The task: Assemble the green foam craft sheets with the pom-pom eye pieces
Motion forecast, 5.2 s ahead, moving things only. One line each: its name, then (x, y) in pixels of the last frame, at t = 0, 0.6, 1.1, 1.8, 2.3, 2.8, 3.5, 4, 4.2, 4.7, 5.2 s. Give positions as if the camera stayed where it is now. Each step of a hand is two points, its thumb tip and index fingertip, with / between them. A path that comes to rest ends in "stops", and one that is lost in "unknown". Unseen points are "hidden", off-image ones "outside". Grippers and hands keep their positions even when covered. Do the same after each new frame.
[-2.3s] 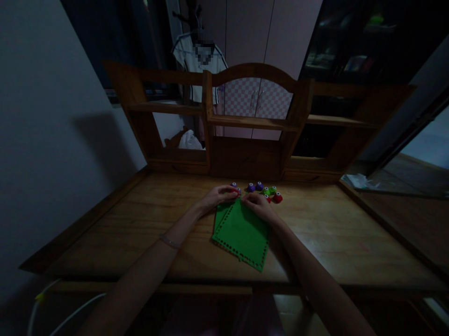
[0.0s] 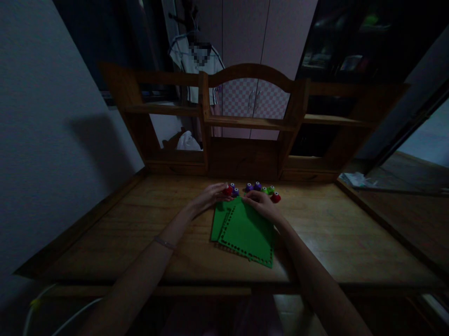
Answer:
green sheet with dark stamped border: (248, 231) (245, 232) (243, 234) (243, 234) (243, 234) (243, 234) (243, 234) (243, 232) (241, 236) (239, 224) (239, 222)
right hand: (245, 199)/(244, 201) (243, 200)/(243, 203) (238, 199)/(236, 196) (237, 199)/(236, 198) (237, 199)/(236, 199) (238, 199)/(236, 198) (266, 188)/(265, 187) (243, 215)/(247, 202) (243, 215)/(247, 206) (247, 196)/(245, 200) (246, 196)/(244, 197)

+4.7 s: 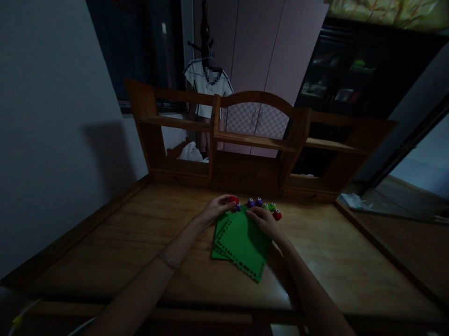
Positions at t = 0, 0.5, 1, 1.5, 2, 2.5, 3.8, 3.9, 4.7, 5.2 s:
small red stamp with eye: (234, 200) (236, 202) (238, 205) (239, 208) stops
left hand: (236, 204)/(236, 199) (236, 206)/(236, 201) (239, 210)/(239, 202) (240, 214)/(241, 205) (241, 211)/(242, 207) (240, 208)/(241, 207) (242, 212)/(242, 210) stops

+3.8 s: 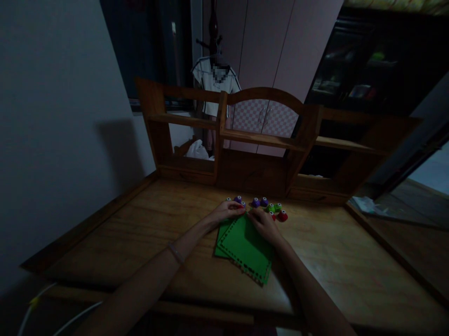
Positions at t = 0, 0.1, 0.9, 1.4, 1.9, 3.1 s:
left hand: (246, 211)/(246, 209) (246, 211)/(246, 209) (248, 213)/(246, 209) (246, 211)/(246, 208) (244, 207)/(244, 206) (241, 202)/(241, 202)

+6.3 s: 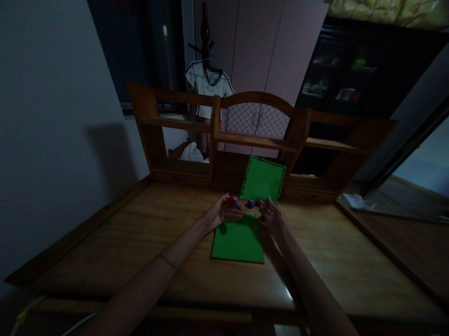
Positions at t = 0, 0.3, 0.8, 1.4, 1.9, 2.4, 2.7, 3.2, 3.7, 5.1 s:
green sheet with dark stamped border: (262, 180) (262, 180) (262, 181) (261, 182) (262, 182) (263, 184) (262, 183) (263, 183) (259, 186) (252, 200)
left hand: (228, 195)/(237, 205) (224, 193)/(234, 205) (236, 201)/(238, 201) (236, 203)/(235, 196) (237, 204)/(237, 197) stops
right hand: (269, 199)/(269, 203) (268, 200)/(269, 202) (264, 201)/(265, 201) (261, 202)/(257, 200) (260, 202)/(257, 201) (261, 202)/(257, 201) (261, 202)/(257, 200) (261, 202)/(258, 200) (259, 203)/(255, 201) (255, 211)/(257, 203)

